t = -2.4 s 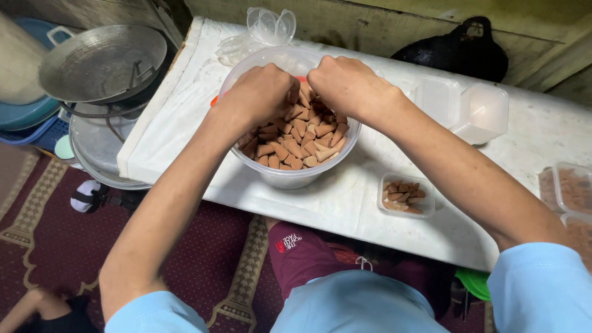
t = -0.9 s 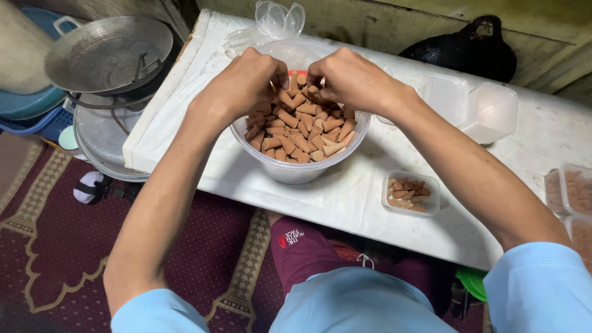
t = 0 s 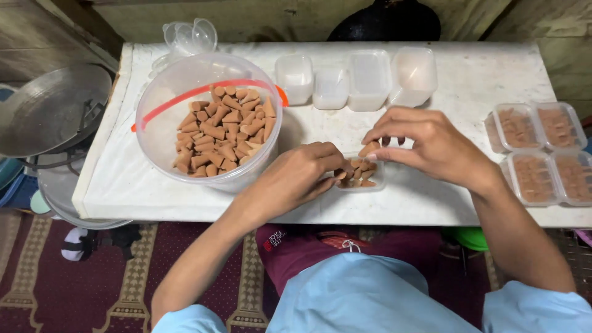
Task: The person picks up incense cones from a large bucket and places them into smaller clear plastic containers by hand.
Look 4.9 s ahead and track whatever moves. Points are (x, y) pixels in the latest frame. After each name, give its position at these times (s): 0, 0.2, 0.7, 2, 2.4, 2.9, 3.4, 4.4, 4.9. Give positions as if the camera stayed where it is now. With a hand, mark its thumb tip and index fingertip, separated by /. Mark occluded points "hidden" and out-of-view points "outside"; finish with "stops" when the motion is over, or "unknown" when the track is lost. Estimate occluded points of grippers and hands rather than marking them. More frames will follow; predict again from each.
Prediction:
brown incense cones: (369, 149) (371, 167) (362, 173) hidden hidden hidden hidden hidden hidden
left hand: (333, 176)/(346, 170) (341, 176)/(343, 169) (343, 182)/(346, 170) (348, 189)/(343, 180) (347, 191)/(349, 174) (348, 193)/(348, 173) (349, 196)/(348, 177) (350, 193)/(353, 173) (347, 184)/(345, 174)
right hand: (370, 156)/(365, 143) (374, 176)/(367, 160) (362, 180)/(361, 166) (357, 185)/(357, 179) (355, 186)/(358, 177) (356, 185)/(354, 175) (360, 182)/(356, 175) (362, 181)/(359, 174) (358, 173)/(354, 169)

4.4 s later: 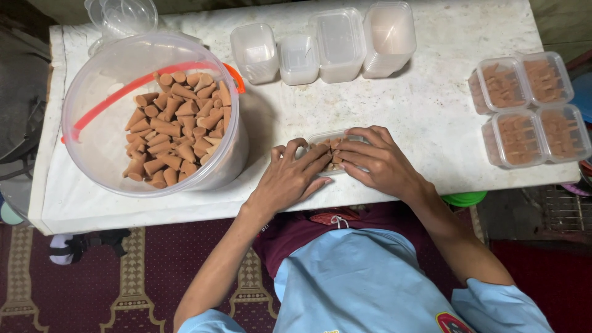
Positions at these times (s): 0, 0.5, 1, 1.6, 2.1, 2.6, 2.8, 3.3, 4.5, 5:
left hand: (327, 179)/(329, 157) (324, 170)/(321, 159) (323, 171)/(323, 158) (321, 168)/(325, 158) (316, 161)/(319, 154) (319, 198)/(325, 190) (260, 219)/(271, 199) (128, 122)/(122, 110) (106, 145)/(108, 156) (120, 138)/(137, 131)
right hand: (339, 164)/(336, 157) (335, 155)/(331, 152) (333, 155)/(330, 148) (347, 144)/(344, 141) (344, 145)/(343, 142) (343, 143)/(338, 136) (315, 114)/(316, 105) (191, 112)/(193, 101) (175, 108)/(175, 105) (191, 102)/(182, 104)

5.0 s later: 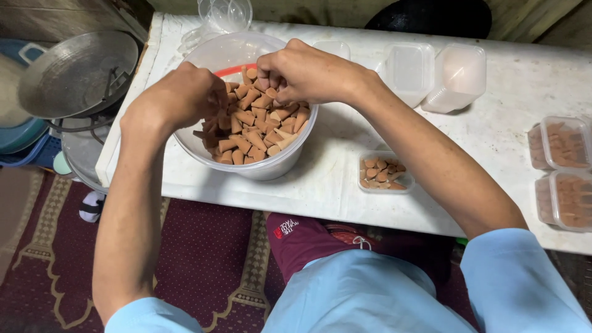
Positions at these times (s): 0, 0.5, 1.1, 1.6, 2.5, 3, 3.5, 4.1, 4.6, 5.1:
brown incense cones: (268, 85) (270, 89) (270, 90) (275, 89) (421, 174) (412, 179) (400, 172) (399, 168) (399, 167) hidden
brown incense cones: hidden hidden hidden (242, 107) (397, 175) (394, 175) (387, 174) (382, 174) hidden hidden
left hand: (209, 114)/(223, 112) (202, 103)/(217, 82) (227, 119)/(227, 117) (252, 114)/(244, 106) (393, 177)/(396, 168) (396, 174)/(395, 169) (386, 177)/(386, 167) (374, 175)/(382, 168) stops
right hand: (280, 95)/(274, 95) (274, 95)/(273, 89) (280, 96)/(277, 90) (277, 93)/(278, 86) (424, 178)/(425, 173) (420, 182)/(420, 173) (404, 175)/(406, 169) (393, 179)/(402, 174) (400, 183)/(401, 175) (401, 176)/(400, 168)

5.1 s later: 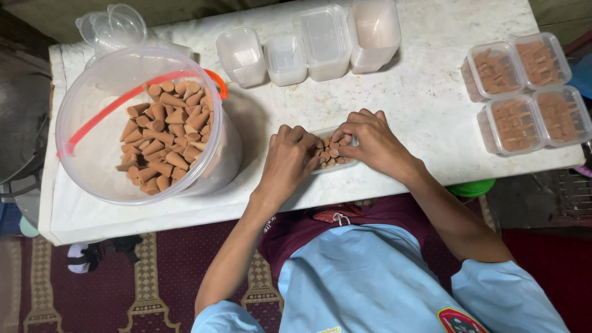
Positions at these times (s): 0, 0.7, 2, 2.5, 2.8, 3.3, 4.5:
left hand: (317, 159)/(317, 149) (324, 155)/(324, 147) (319, 176)/(324, 160) (318, 172)/(325, 155) (319, 170)/(324, 153) (302, 170)/(312, 157) (317, 173)/(320, 159)

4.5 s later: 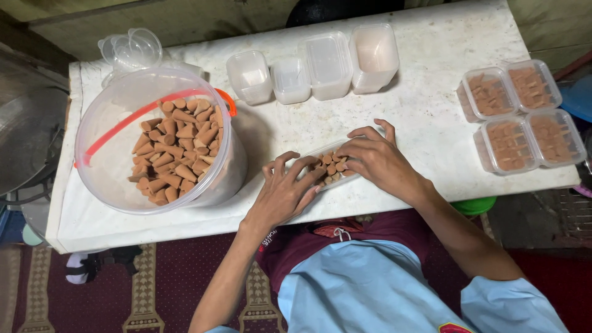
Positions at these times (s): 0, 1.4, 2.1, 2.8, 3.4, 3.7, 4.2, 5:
left hand: (319, 188)/(321, 174) (319, 190)/(320, 171) (321, 189)/(321, 170) (299, 211)/(301, 197) (143, 159)/(150, 137) (136, 159)/(147, 145) (132, 155)/(134, 145) (109, 163)/(116, 168)
right hand: (345, 166)/(342, 159) (355, 158)/(343, 153) (355, 153)/(349, 150) (332, 141)/(326, 138) (177, 136)/(179, 131) (192, 133)/(195, 123) (192, 138)/(194, 128) (178, 155)/(171, 144)

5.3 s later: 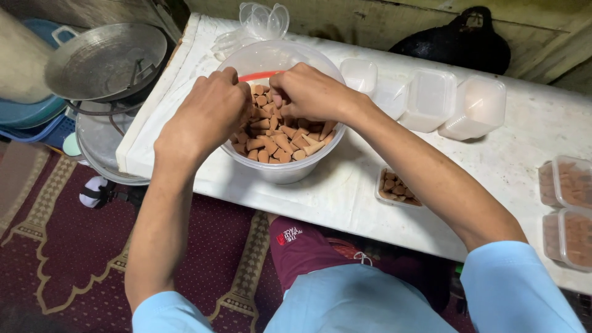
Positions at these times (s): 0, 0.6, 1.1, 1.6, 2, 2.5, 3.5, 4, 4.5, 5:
brown incense cones: hidden (313, 97) (401, 125) (431, 189) (421, 196) (412, 192) (406, 190) hidden hidden hidden
brown incense cones: hidden (278, 111) (347, 124) (407, 189) (403, 194) hidden hidden hidden hidden hidden
left hand: (236, 110)/(233, 111) (282, 120)/(267, 109) (353, 128)/(348, 116) (401, 192)/(411, 189) (397, 198)/(400, 195) (389, 195)/(391, 191) (382, 186)/(387, 176) (382, 189)/(380, 185) (385, 190)/(383, 190) (387, 193)/(392, 187)
right hand: (287, 108)/(288, 106) (319, 105)/(309, 96) (394, 137)/(393, 119) (435, 194)/(430, 182) (419, 201)/(416, 190) (410, 200)/(406, 193) (402, 197)/(400, 184) (403, 197)/(399, 189) (398, 196)/(400, 193) (415, 198)/(415, 189)

